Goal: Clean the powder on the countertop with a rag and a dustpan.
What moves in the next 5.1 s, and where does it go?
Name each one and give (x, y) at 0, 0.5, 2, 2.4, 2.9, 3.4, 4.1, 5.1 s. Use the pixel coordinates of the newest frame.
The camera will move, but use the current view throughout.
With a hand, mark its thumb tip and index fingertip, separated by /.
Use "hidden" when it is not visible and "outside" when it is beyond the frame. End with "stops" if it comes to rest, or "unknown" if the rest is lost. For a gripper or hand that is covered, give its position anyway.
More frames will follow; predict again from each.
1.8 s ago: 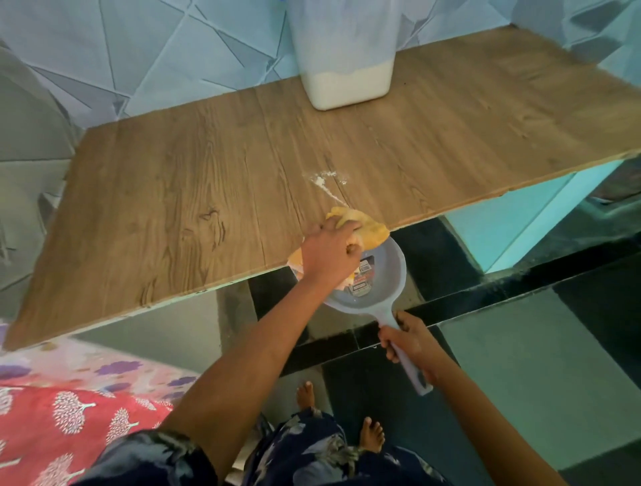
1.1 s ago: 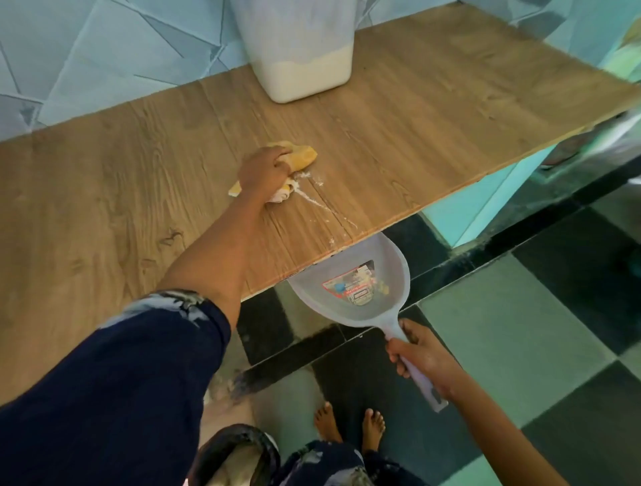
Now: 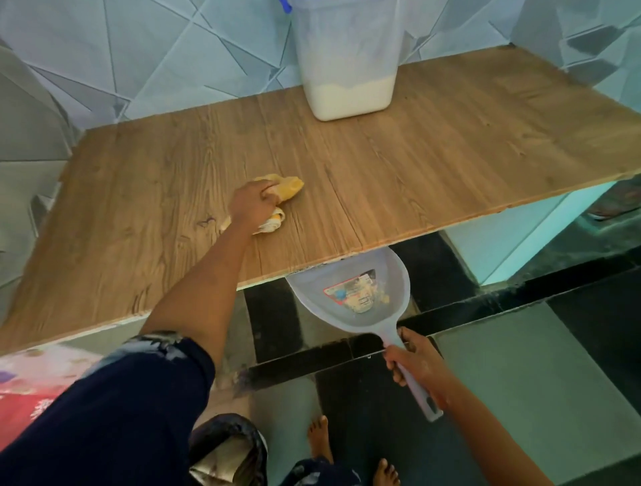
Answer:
yellow rag: (268, 200) (287, 246) (389, 189) (485, 201) (467, 181) (431, 132) (523, 123) (549, 194)
light grey plastic dustpan: (361, 299) (358, 304) (445, 269) (473, 265) (496, 252) (532, 236) (555, 221) (557, 233)
left hand: (272, 195)/(272, 183) (284, 251)/(287, 230) (397, 184)/(393, 176) (485, 201)/(496, 189) (478, 175)/(475, 168) (442, 123)/(436, 117) (530, 117)/(525, 108) (554, 193)/(562, 188)
right hand: (380, 349)/(380, 345) (378, 351)/(377, 348) (455, 319)/(456, 312) (475, 315)/(471, 308) (505, 301)/(502, 296) (545, 283)/(546, 276) (570, 263)/(569, 256) (575, 280)/(573, 277)

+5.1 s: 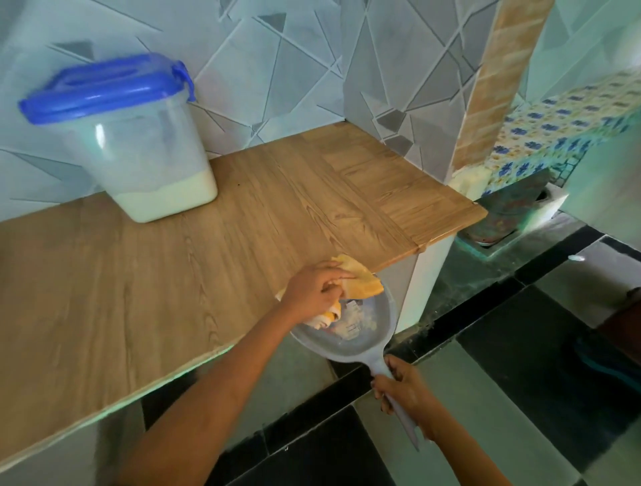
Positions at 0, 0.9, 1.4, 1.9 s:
yellow rag: (337, 289) hidden outside outside
light grey plastic dustpan: (353, 328) outside outside outside
right hand: (372, 382)/(370, 378) outside outside outside

